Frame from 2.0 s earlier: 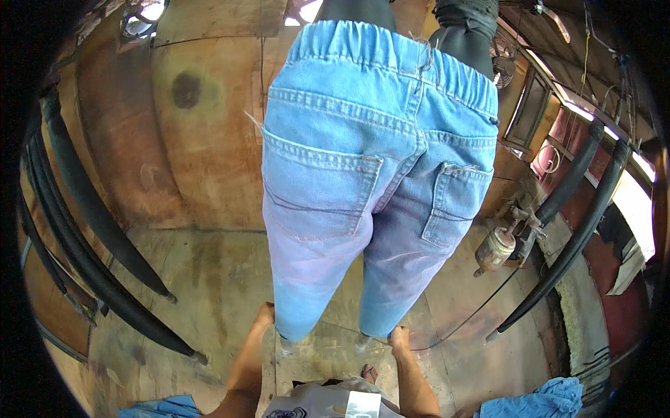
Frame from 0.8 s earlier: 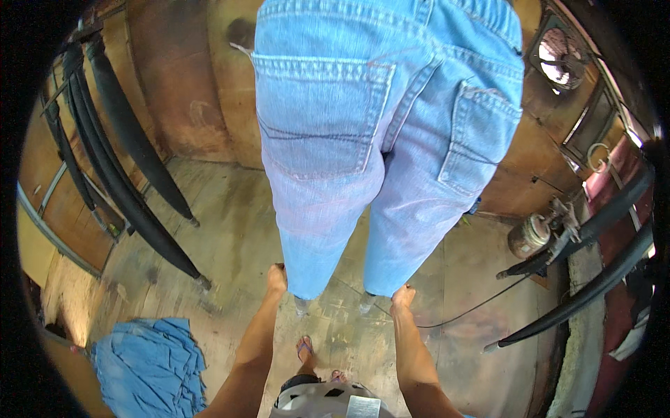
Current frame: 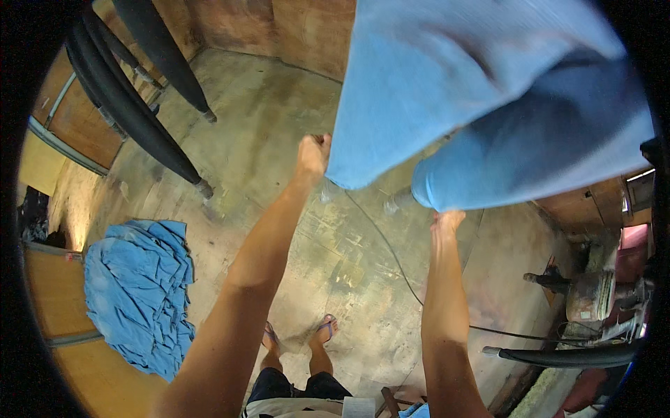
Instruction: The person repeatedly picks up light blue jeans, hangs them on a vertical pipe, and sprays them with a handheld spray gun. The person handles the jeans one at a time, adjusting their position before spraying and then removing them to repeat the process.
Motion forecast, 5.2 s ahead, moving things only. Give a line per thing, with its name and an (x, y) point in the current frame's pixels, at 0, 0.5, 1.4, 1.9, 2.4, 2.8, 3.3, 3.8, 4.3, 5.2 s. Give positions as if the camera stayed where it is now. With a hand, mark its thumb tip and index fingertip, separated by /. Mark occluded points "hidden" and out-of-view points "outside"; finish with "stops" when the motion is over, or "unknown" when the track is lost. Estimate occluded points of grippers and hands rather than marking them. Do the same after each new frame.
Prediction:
light blue jeans: (492, 89) (518, 138) (350, 324) (289, 331) (274, 324) (86, 313) (135, 307) stops
left hand: (329, 131)/(327, 143) (315, 172)/(314, 183) (264, 343)/(256, 342) (268, 360)/(267, 365) (190, 335)/(202, 335) unknown
right hand: (453, 189)/(448, 191) (445, 228)/(437, 228) (337, 369)/(331, 372) (328, 337)/(337, 341) (280, 313)/(298, 311) (106, 335)/(114, 337) (329, 342)/(331, 340) outside outside outside

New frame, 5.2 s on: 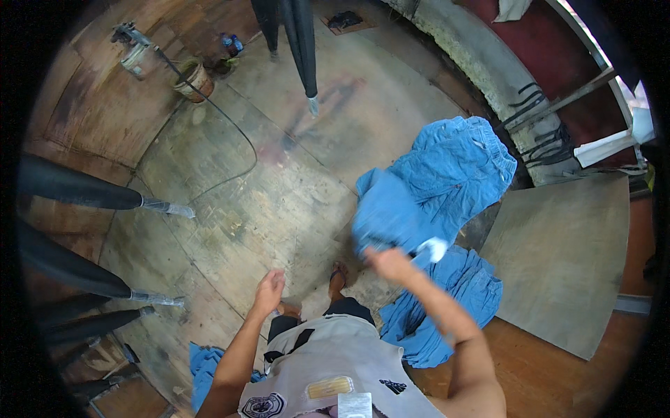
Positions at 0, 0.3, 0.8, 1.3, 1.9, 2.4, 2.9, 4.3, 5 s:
light blue jeans: (393, 217) (301, 294) (260, 271) (239, 264) (220, 228) (189, 277) (226, 226) (191, 232) (176, 225)
left hand: (283, 279)/(281, 273) (289, 316)/(278, 309) (217, 290)/(220, 297) (221, 293)/(224, 295) (189, 245)/(196, 251) (168, 303)/(173, 303) (186, 240)/(185, 245) (168, 251)/(165, 248) (130, 244)/(133, 247)
right hand: (375, 262)/(372, 255) (292, 325)/(295, 320) (260, 265)/(265, 256) (228, 269)/(226, 269) (181, 211)/(182, 211) (172, 248)/(174, 248) (208, 195)/(212, 194) (176, 211)/(178, 212) (152, 189)/(153, 188)

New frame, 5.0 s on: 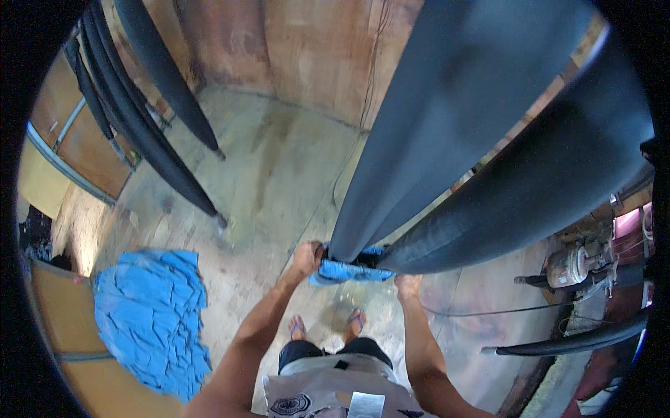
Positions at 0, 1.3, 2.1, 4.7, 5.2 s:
light blue jeans: (351, 270) (518, 77) (446, 91) (512, 39) (513, 53)

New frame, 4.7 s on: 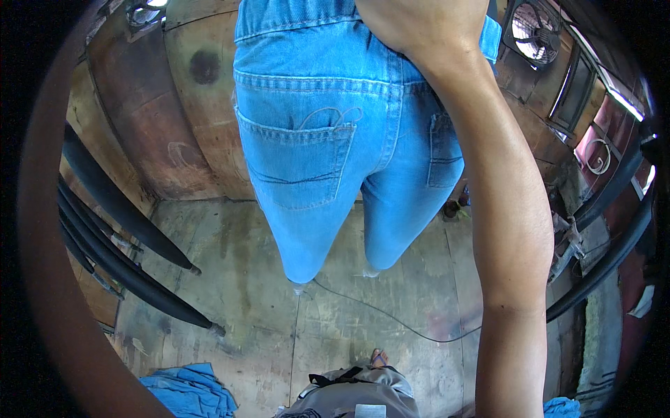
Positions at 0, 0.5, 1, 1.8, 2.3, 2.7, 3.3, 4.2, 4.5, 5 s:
light blue jeans: (351, 146) (358, 155) (370, 187) (334, 184) (392, 166) (376, 193) (408, 202) (338, 203) (345, 213) (369, 219)
spray gun with canister: (565, 238) (565, 238) (565, 238) (565, 238) (565, 238) (565, 238) (558, 261) (501, 396) outside outside
black inflatable leg form: hidden hidden hidden (330, 151) (402, 6) (411, 21) (379, 6) (314, 23) (323, 13) outside
right hand: outside outside (472, 208)/(513, 179) (371, 267)/(412, 239) (439, 240)/(437, 228) (507, 290)/(519, 280) (551, 247)/(552, 234) (503, 320)/(494, 321) (440, 362)/(437, 361) (531, 386)/(538, 339)

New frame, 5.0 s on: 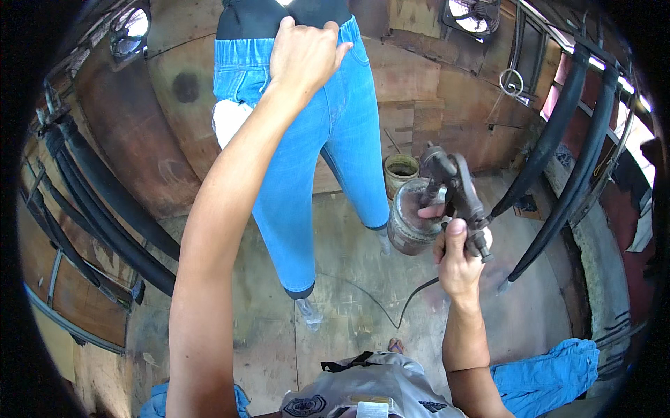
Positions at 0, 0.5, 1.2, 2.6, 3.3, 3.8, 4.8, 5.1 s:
light blue jeans: (314, 146) (307, 142) (314, 144) (296, 162) (318, 150) (303, 137) (315, 129) (306, 126)
spray gun with canister: (434, 204) (413, 257) (402, 294) (370, 323) (438, 293) (472, 191) (440, 241) (427, 184)
black inflatable leg form: (283, 19) (282, 22) (283, 32) (291, 135) (319, 109) (296, 2) (306, 5) (300, 1)
left hand: (350, 46)/(324, 39) (337, 53)/(308, 39) (338, 54)/(316, 34) (286, 17)/(217, 12) outside outside/(225, 11) (264, 5)/(253, 12) (273, 3)/(238, 12)
right hand: (454, 214)/(448, 183) (413, 224)/(407, 226) (390, 269)/(392, 259) (360, 303)/(359, 292) (431, 282)/(430, 258) (481, 186)/(471, 180) (433, 214)/(429, 196) (432, 184)/(436, 150)

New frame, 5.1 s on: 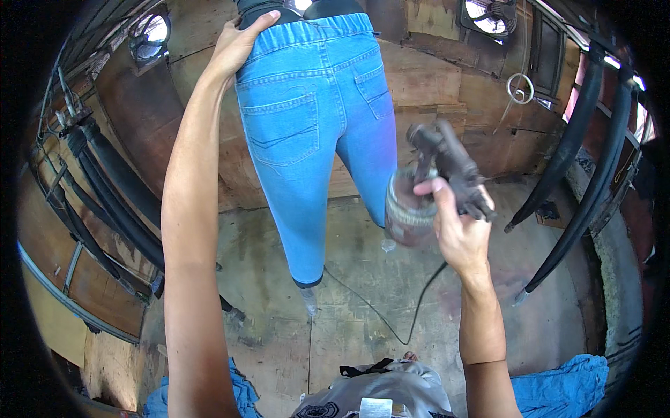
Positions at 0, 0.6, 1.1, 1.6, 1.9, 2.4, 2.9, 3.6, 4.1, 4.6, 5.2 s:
light blue jeans: (319, 131) (309, 138) (316, 139) (321, 148) (316, 135) (319, 132) (319, 124) stops
spray gun with canister: (429, 188) (399, 233) (387, 259) (382, 256) (395, 216) (378, 287) (435, 294) (505, 194) (481, 180) (496, 178) (509, 173)
black inflatable leg form: (304, 10) (304, 87) (311, 99) (317, 109) (307, 89) (304, 13) (299, 10) (292, 11) stops
left hand: (277, 14)/(248, 22) (290, 11)/(276, 1) (300, 11)/(231, 10) (312, 10)/(232, 10) (290, 10)/(240, 10) (267, 20)/(257, 23) outside outside (482, 114)/(478, 129) (380, 282)/(378, 286) (307, 371)/(308, 376)
right hand: (436, 189)/(442, 154) (402, 221)/(397, 194) (379, 240)/(375, 210) (376, 242)/(374, 214) (397, 215)/(401, 166) (372, 272)/(363, 251) (434, 283)/(435, 258) (518, 189)/(511, 157) (491, 164)/(482, 158) (505, 172)/(504, 165) (442, 285)/(447, 270)

